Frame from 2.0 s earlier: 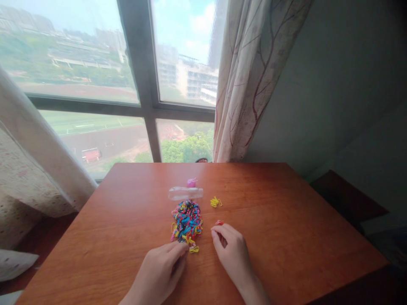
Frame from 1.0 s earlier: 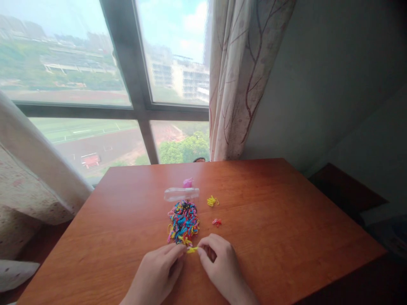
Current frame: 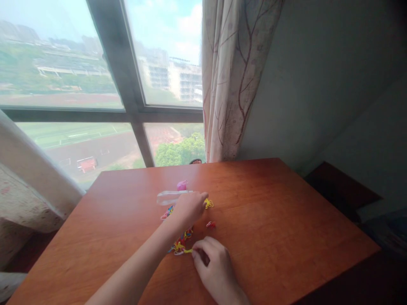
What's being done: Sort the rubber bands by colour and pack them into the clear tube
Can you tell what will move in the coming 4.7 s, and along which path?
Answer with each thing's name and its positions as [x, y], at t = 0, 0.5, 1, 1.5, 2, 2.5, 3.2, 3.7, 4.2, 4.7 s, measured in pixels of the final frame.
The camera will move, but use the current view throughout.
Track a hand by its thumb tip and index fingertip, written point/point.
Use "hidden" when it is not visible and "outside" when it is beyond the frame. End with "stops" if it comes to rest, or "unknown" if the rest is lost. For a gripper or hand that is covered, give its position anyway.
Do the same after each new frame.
yellow rubber band: [188, 251] [193, 244] [211, 202] [208, 204] hidden hidden hidden hidden hidden hidden
bright pink rubber band: hidden hidden hidden hidden hidden [181, 250] [184, 252] [183, 252] [186, 251] [228, 225]
left hand: [203, 203]/[204, 203] [175, 251]/[182, 250] [165, 270]/[174, 269] [166, 270]/[174, 271] [163, 269]/[173, 266] [167, 265]/[175, 255] [168, 265]/[176, 255] [171, 260]/[179, 252] [174, 258]/[180, 258] [173, 259]/[178, 262]
right hand: [198, 252]/[192, 256] [199, 241]/[198, 247] [216, 203]/[215, 206] [214, 206]/[212, 208] [200, 231]/[197, 236] [190, 253]/[188, 259] [191, 253]/[189, 260] [191, 253]/[189, 260] [194, 252]/[192, 259] [233, 224]/[232, 230]

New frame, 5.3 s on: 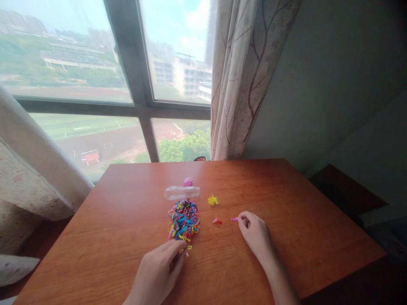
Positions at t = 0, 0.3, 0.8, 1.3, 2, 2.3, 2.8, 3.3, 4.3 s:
yellow rubber band: [189, 247] [190, 245] [217, 200] [214, 200] hidden hidden hidden hidden hidden
pale pink rubber band: [187, 253] [187, 253] [187, 253] [187, 253] [187, 253] [184, 254] [233, 220] stops
left hand: [180, 253]/[186, 255] [182, 250]/[187, 251] [211, 202]/[210, 206] [210, 202]/[210, 203] [174, 247]/[179, 246] stops
right hand: [240, 219]/[239, 224] [241, 218]/[239, 223] [212, 244]/[208, 250] [212, 246]/[208, 251] [195, 259]/[194, 263] [195, 256]/[191, 262] [236, 224]/[235, 228] [237, 223]/[237, 228] [201, 245]/[197, 251]

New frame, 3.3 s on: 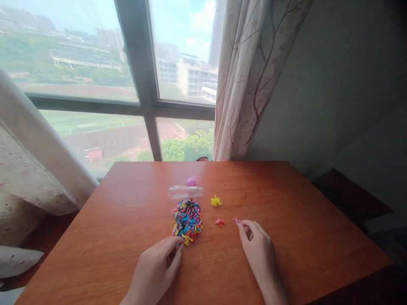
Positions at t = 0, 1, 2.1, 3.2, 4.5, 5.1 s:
yellow rubber band: [187, 240] [187, 240] [186, 242] [214, 200] hidden hidden
yellow rubber band: hidden [191, 241] [191, 241] [193, 243] [217, 201] hidden
left hand: [178, 248]/[185, 245] [177, 247]/[184, 246] [180, 247]/[183, 247] [212, 201]/[213, 201] [176, 254]/[185, 253] [176, 253]/[184, 251]
right hand: [240, 225]/[239, 229] [203, 244]/[200, 250] [195, 248]/[195, 254] [201, 248]/[198, 250] [223, 203]/[220, 206] [201, 245]/[198, 248]

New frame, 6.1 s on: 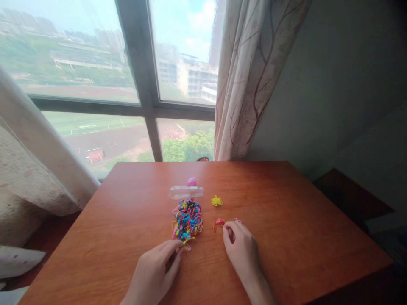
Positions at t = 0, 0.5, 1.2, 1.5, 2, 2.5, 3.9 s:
red rubber band: hidden hidden hidden [179, 251] [181, 253] [213, 237] [219, 227]
left hand: [178, 252]/[185, 251] [178, 252]/[185, 250] [176, 252]/[184, 250] [174, 255]/[183, 252] [176, 255]/[182, 255] [209, 224]/[211, 230] [174, 259]/[181, 259]
right hand: [226, 229]/[223, 234] [219, 231]/[216, 236] [224, 227]/[223, 233] [210, 239]/[208, 247] [208, 243]/[207, 251] [212, 247]/[208, 252] [223, 233]/[222, 235]

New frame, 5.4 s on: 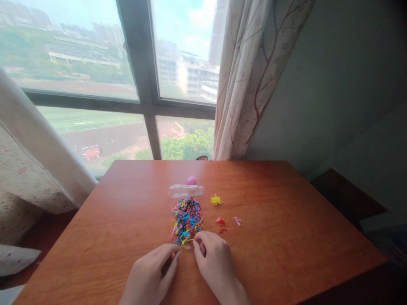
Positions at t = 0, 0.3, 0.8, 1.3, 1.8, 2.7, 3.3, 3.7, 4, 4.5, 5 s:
yellow rubber band: [189, 240] [194, 236] [218, 200] hidden hidden hidden hidden hidden hidden hidden hidden
yellow rubber band: hidden [184, 243] [184, 243] [184, 243] [185, 244] [218, 198] hidden hidden hidden hidden hidden
blue rubber band: hidden hidden hidden hidden hidden hidden hidden hidden [187, 234] [186, 236] [186, 246]
left hand: [175, 256]/[182, 254] [175, 256]/[182, 256] [175, 257]/[182, 257] [174, 255]/[183, 249] [177, 250]/[184, 250] [213, 196]/[214, 199] [200, 205]/[201, 205] [175, 246]/[182, 242] [178, 251]/[184, 248] [176, 251]/[184, 248] [179, 251]/[185, 241]
right hand: [199, 243]/[196, 247] [206, 237]/[202, 242] [224, 201]/[222, 204] [217, 227]/[214, 232] [210, 244]/[207, 251] [211, 247]/[206, 250] [210, 246]/[207, 251] [209, 245]/[204, 246] [197, 243]/[192, 238] [194, 240]/[190, 242] [193, 249]/[187, 249]

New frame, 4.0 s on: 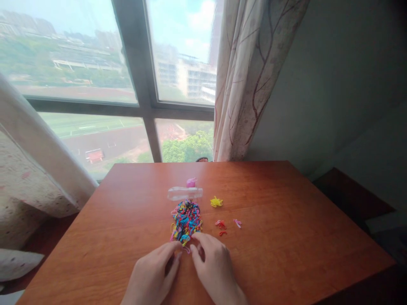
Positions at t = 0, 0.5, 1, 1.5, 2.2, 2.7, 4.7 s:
blue rubber band: [186, 238] [185, 240] [185, 250] [189, 249] [237, 204] [234, 203] hidden
right hand: [196, 247]/[191, 241] [193, 244]/[188, 246] [191, 253]/[186, 253] [197, 252]/[193, 254] [240, 206]/[238, 208] [238, 205]/[236, 205] [199, 258]/[191, 259]

